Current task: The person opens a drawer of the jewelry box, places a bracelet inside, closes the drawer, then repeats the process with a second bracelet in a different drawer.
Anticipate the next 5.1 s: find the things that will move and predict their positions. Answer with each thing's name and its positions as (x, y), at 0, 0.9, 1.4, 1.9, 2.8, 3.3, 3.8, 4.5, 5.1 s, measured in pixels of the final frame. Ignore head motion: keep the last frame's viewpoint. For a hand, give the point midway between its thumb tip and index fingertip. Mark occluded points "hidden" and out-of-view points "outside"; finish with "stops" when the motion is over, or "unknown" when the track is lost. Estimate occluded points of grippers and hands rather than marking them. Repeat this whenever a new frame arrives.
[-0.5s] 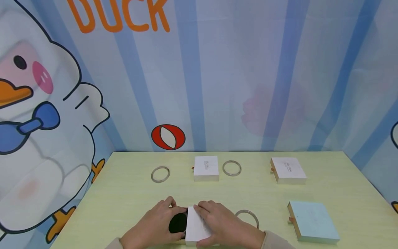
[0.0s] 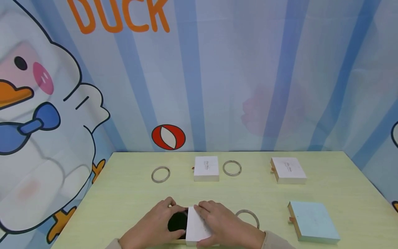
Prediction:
left hand: (187, 215) (172, 200) (169, 208) (167, 214) (167, 217) (168, 217) (169, 217) (170, 217) (172, 218)

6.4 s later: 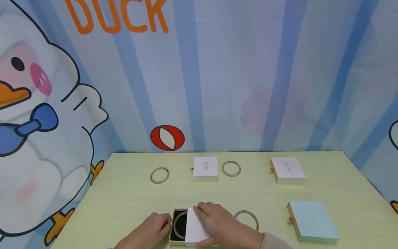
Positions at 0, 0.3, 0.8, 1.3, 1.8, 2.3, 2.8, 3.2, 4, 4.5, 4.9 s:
left hand: (174, 219) (174, 219) (175, 219) (175, 219) (177, 219) (177, 219) (178, 219) (179, 219) (181, 219) (183, 219) (186, 219)

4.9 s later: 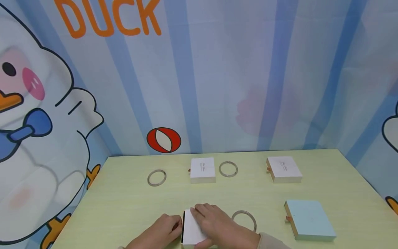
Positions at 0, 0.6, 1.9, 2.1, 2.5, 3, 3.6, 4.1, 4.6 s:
left hand: (183, 221) (186, 220) (184, 217) (183, 214) (179, 207) (177, 197) (176, 186) (178, 178) (181, 170)
right hand: (192, 219) (193, 219) (191, 216) (191, 212) (195, 198) (198, 187) (201, 173) (200, 167) (199, 163)

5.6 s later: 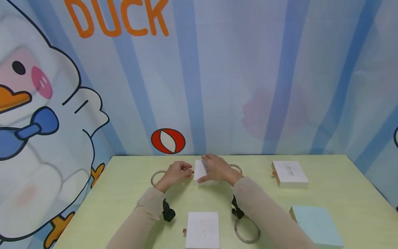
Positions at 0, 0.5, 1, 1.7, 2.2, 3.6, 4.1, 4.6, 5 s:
left hand: (192, 166) (194, 168) (194, 168) (192, 169) (191, 169) (188, 169) stops

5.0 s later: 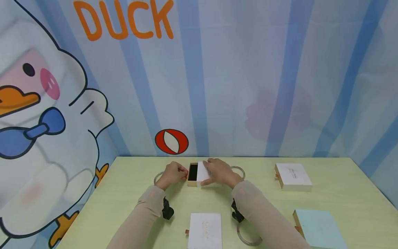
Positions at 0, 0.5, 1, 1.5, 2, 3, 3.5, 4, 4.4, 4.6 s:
left hand: (187, 170) (187, 170) (185, 170) (184, 170) (183, 170) (180, 169) stops

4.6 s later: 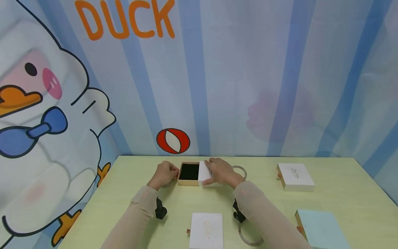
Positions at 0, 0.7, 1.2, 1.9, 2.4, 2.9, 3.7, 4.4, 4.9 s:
left hand: (180, 169) (178, 167) (172, 164) (171, 167) (172, 171) stops

